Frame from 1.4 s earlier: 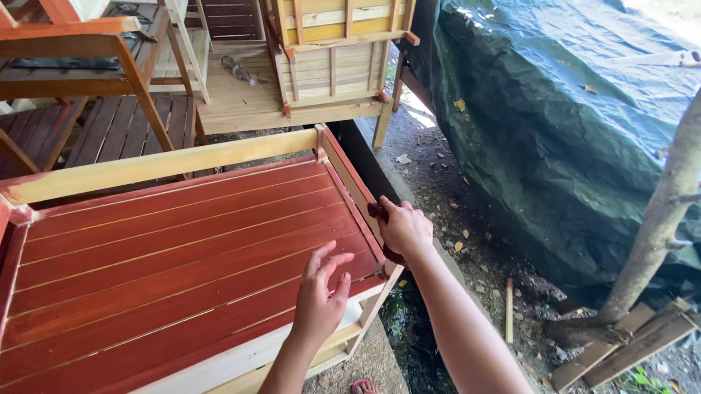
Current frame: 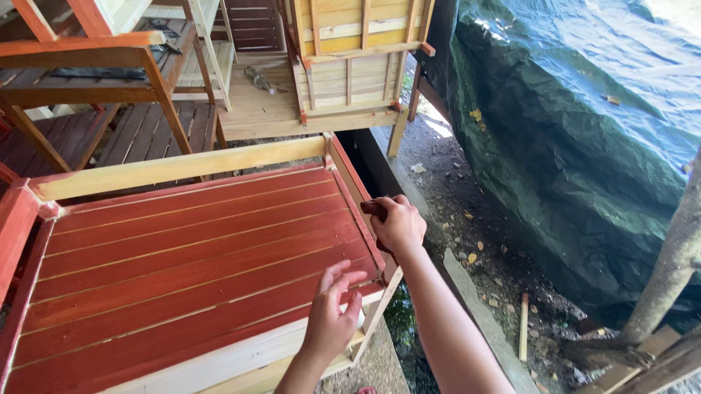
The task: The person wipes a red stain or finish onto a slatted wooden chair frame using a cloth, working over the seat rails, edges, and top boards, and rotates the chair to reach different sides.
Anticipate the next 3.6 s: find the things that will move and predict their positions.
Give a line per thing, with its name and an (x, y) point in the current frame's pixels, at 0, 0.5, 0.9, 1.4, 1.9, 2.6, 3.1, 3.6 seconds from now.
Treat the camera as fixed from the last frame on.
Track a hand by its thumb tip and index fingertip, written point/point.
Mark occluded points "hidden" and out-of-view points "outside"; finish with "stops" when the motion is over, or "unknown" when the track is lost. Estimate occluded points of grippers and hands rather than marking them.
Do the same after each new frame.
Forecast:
dark red stained cloth: (373, 209) (389, 228) (375, 205) (398, 220) (357, 179) (320, 125) stops
left hand: (358, 294)/(364, 275) (363, 303)/(366, 287) (338, 296)/(343, 280) (345, 292)/(351, 275) (331, 243)/(337, 225) (298, 212)/(299, 199) (307, 203)/(309, 190) (315, 203)/(317, 188)
right hand: (373, 217)/(376, 202) (391, 235)/(395, 221) (377, 212)/(379, 199) (396, 230)/(404, 211) (352, 186)/(363, 175) (317, 127)/(319, 123) (324, 139)/(325, 135) (323, 141)/(323, 138)

